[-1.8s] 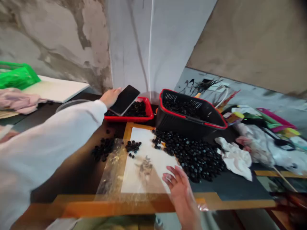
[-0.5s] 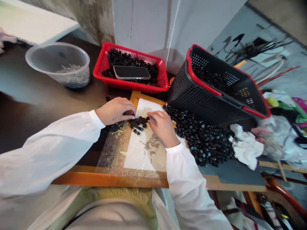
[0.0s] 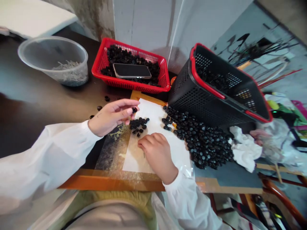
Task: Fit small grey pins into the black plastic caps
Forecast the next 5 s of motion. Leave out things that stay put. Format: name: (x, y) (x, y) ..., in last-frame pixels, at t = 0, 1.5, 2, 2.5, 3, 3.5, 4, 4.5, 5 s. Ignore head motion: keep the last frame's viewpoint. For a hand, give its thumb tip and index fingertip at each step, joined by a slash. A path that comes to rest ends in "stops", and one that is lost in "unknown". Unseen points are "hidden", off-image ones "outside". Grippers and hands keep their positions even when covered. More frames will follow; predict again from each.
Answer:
small black plastic cap: (134, 110) (139, 119) (140, 121) (141, 122) (142, 119) (146, 117) hidden hidden hidden
black plastic cap: hidden hidden hidden hidden (130, 113) (133, 113) (137, 120) stops
left hand: (134, 110)/(137, 106) (139, 119)/(140, 122) (141, 122)/(138, 128) (141, 121)/(137, 129) (136, 116)/(133, 109) (134, 114)/(135, 109) (135, 122)/(135, 115) (137, 123)/(137, 116) (138, 124)/(137, 117)
right hand: (138, 145)/(138, 146) (145, 120)/(143, 116) (143, 120)/(142, 119) (140, 126)/(140, 118) (140, 122)/(143, 116) (143, 120)/(145, 116) (138, 124)/(140, 119) (138, 123)/(140, 119) (139, 124)/(142, 122)

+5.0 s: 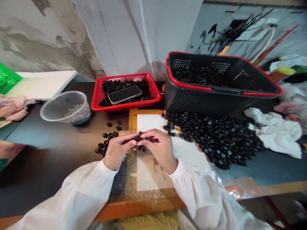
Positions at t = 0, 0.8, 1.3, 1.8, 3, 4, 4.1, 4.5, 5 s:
black plastic cap: (138, 139) (138, 140) (139, 141) (145, 136) hidden hidden hidden hidden hidden
small black plastic cap: hidden hidden hidden hidden (146, 148) (138, 140) (139, 140) (139, 141) (141, 142)
left hand: (138, 141)/(137, 134) (137, 141)/(137, 135) (137, 141)/(139, 136) (124, 137)/(128, 130) (145, 150)/(147, 146) (141, 142)/(139, 137) (141, 142)/(139, 138) (141, 143)/(139, 139) (139, 140)/(143, 141)
right hand: (138, 140)/(140, 138) (139, 141)/(139, 136) (139, 143)/(137, 131) (145, 136)/(143, 133) (163, 147)/(160, 144) (141, 138)/(139, 137) (140, 138)/(138, 137) (141, 139)/(137, 139) (140, 143)/(136, 139)

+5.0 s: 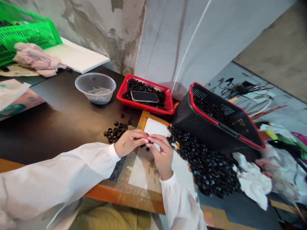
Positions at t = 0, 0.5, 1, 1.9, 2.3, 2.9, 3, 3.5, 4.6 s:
left hand: (150, 138)/(150, 141) (131, 123)/(128, 121) (146, 141)/(149, 136) (144, 142)/(147, 138) (144, 143)/(145, 136) (145, 141)/(144, 135) (144, 142)/(145, 135) (144, 143)/(146, 129) (143, 135)/(144, 135)
right hand: (149, 142)/(148, 137) (148, 139)/(152, 137) (147, 140)/(150, 139) (148, 141)/(149, 139) (148, 141)/(152, 133) (149, 142)/(152, 135) (150, 141)/(152, 135) (149, 142)/(146, 136) (202, 145)/(199, 142)

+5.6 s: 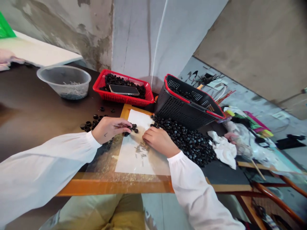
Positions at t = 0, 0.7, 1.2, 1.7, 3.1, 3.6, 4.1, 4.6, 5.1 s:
small black plastic cap: (126, 134) (129, 129) (129, 129) (132, 127) hidden hidden hidden hidden hidden
left hand: (131, 130)/(131, 127) (132, 131)/(130, 128) (133, 132)/(130, 119) (134, 128)/(133, 117) (129, 128)/(131, 124) (131, 129)/(132, 124) (131, 129)/(129, 124) stops
right hand: (145, 139)/(145, 140) (130, 127)/(130, 126) (131, 129)/(129, 128) (130, 129)/(130, 124) stops

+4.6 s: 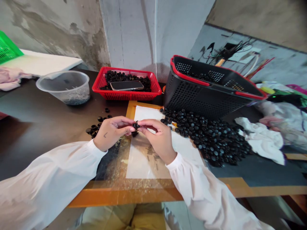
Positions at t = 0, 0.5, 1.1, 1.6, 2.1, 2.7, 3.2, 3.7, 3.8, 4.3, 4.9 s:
black plastic cap: (136, 126) (136, 128) (137, 132) (138, 129) (138, 132) (138, 132) (137, 132) (138, 134) (139, 134) (136, 140) (138, 140)
left hand: (137, 128)/(134, 124) (136, 128)/(135, 124) (136, 132)/(135, 129) (135, 132)/(137, 126) (134, 134)/(136, 130) (132, 133)/(136, 131) (138, 136)/(139, 127) (138, 137)/(139, 131) (140, 139)/(138, 131) (135, 143)/(133, 148) (139, 144)/(133, 141)
right hand: (139, 128)/(137, 124) (137, 129)/(137, 123) (137, 137)/(134, 125) (137, 132)/(134, 123) (137, 131)/(135, 126) (136, 131)/(135, 126) (137, 133)/(137, 126) (141, 133)/(141, 140) (142, 133)/(141, 141) (138, 141)/(140, 148) (139, 141)/(140, 147)

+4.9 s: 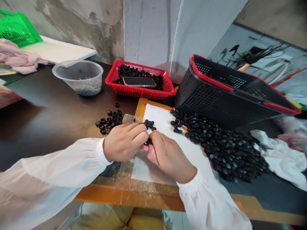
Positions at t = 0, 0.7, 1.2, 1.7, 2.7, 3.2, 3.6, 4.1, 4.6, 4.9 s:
black plastic cap: (149, 141) (148, 140) (149, 138) (150, 137) (151, 141) (152, 146) (174, 120) hidden hidden hidden
left hand: (151, 146)/(143, 141) (150, 141)/(143, 150) (148, 136)/(143, 149) (149, 138)/(153, 139) (158, 153)/(165, 130) (156, 153)/(165, 136) (142, 124)/(147, 117) (137, 122)/(140, 119) (135, 121)/(137, 119) (131, 120)/(135, 119)
right hand: (150, 142)/(150, 148) (148, 144)/(148, 149) (148, 138)/(148, 143) (154, 139)/(149, 123) (147, 142)/(142, 139) (147, 145)/(142, 144) (171, 121)/(167, 116) (172, 122)/(170, 118) (156, 132)/(157, 127) (156, 130)/(157, 126)

